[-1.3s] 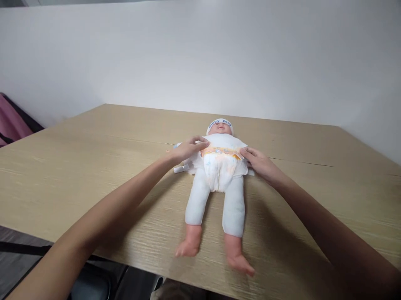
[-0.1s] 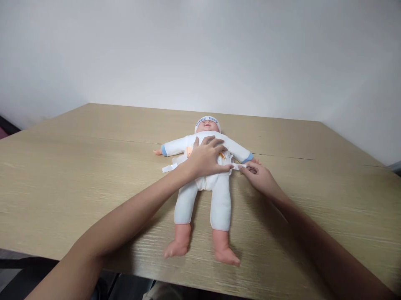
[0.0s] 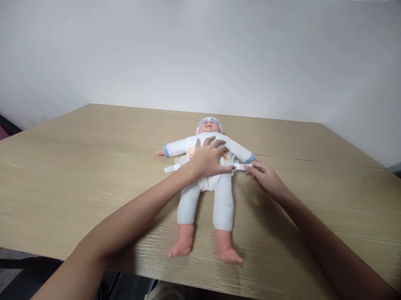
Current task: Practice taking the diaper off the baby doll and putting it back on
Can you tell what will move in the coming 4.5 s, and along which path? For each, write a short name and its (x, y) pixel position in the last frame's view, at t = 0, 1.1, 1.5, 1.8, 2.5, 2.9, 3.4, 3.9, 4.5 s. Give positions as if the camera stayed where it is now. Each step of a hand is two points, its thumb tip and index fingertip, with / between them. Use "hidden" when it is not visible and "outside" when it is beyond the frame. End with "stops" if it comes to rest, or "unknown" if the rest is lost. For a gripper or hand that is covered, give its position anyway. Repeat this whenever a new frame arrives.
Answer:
left hand: (232, 167)/(229, 153) (232, 167)/(225, 153) (205, 156)/(211, 144) (183, 159)/(184, 155) (178, 150)/(169, 159) (196, 140)/(196, 150) (197, 147)/(194, 150) (203, 205)/(199, 204) (203, 183)/(194, 183)
right hand: (242, 163)/(247, 173) (229, 166)/(222, 154) (227, 170)/(221, 153) (225, 167)/(220, 152) (188, 159)/(190, 155) (196, 149)/(192, 141) (207, 149)/(199, 141) (214, 202)/(211, 204) (210, 187)/(211, 185)

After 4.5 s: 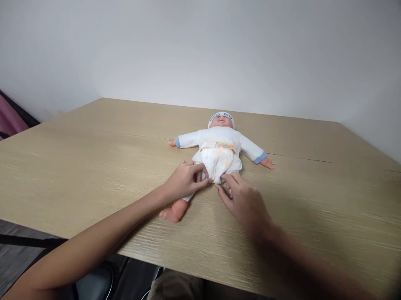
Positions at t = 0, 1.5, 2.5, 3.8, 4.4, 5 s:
left hand: (214, 180)/(204, 180) (208, 177)/(205, 171) (210, 175)/(200, 165) (211, 173)/(212, 169) (214, 178)/(209, 178) (207, 166)/(206, 170)
right hand: (220, 184)/(220, 183) (224, 183)/(229, 176) (227, 178)/(233, 178) (224, 179)/(224, 182) (220, 180)/(228, 189) (226, 176)/(228, 180)

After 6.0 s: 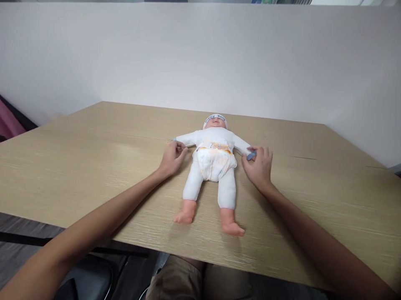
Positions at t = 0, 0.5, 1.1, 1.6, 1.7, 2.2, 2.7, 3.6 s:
baby doll in white outfit: (214, 156) (215, 156) (215, 156) (245, 218) (275, 289) outside outside outside
white diaper with orange print: (214, 162) (216, 166) (216, 165) (255, 223) (294, 290) outside outside outside
left hand: (189, 148)/(185, 147) (193, 144)/(189, 137) (192, 143)/(187, 138) (184, 194)/(175, 188) (181, 250)/(175, 232) outside outside outside
right hand: (244, 153)/(246, 149) (234, 147)/(236, 141) (236, 147)/(238, 143) (250, 176)/(243, 164) (257, 194)/(248, 178) outside (212, 290)/(205, 272) outside/(228, 289)

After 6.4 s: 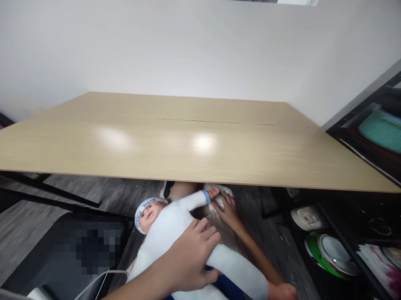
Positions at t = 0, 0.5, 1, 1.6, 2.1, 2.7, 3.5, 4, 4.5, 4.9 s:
baby doll in white outfit: (182, 254) (181, 252) (183, 253) (184, 253) (179, 259) (203, 185) (202, 135) (201, 119) (201, 115) (202, 115)
left hand: (218, 273)/(215, 252) (220, 275)/(216, 251) (221, 277)/(218, 252) (166, 270)/(173, 254) unknown

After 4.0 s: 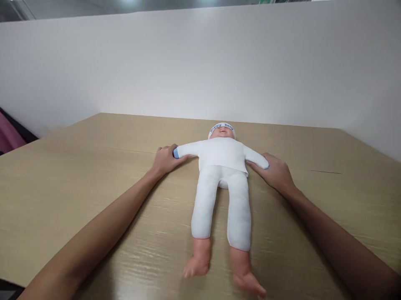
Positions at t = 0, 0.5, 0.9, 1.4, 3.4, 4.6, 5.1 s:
baby doll in white outfit: (222, 167) (222, 155) (222, 155) (222, 154) (220, 158) stops
left hand: (190, 155)/(177, 155) (190, 148)/(180, 145) (191, 150)/(182, 145) (179, 151)/(175, 144) unknown
right hand: (248, 160)/(258, 166) (247, 155)/(253, 150) (250, 156)/(257, 153) (262, 161)/(267, 153) unknown

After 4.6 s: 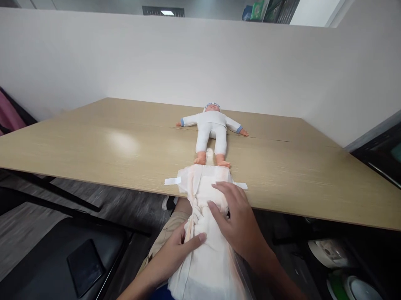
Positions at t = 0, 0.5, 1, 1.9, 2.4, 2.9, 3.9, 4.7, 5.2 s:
baby doll in white outfit: (212, 125) (212, 125) (212, 125) (213, 115) (210, 113) (210, 117) (211, 126) stops
white diaper with orange print: (206, 225) (207, 208) (205, 203) (208, 183) (208, 164) (207, 147) (209, 146) (212, 135) (212, 130)
left hand: (205, 232)/(206, 219) (187, 222)/(188, 222) (194, 151)/(218, 143) (228, 125)/(230, 120) (226, 108)/(228, 104) (225, 116)/(227, 111) (186, 151)/(201, 148) (202, 125)/(200, 129) (208, 111)/(202, 119)
right hand: (212, 200)/(212, 186) (198, 190)/(196, 171) (198, 190)/(196, 171) (198, 168)/(197, 153) unknown

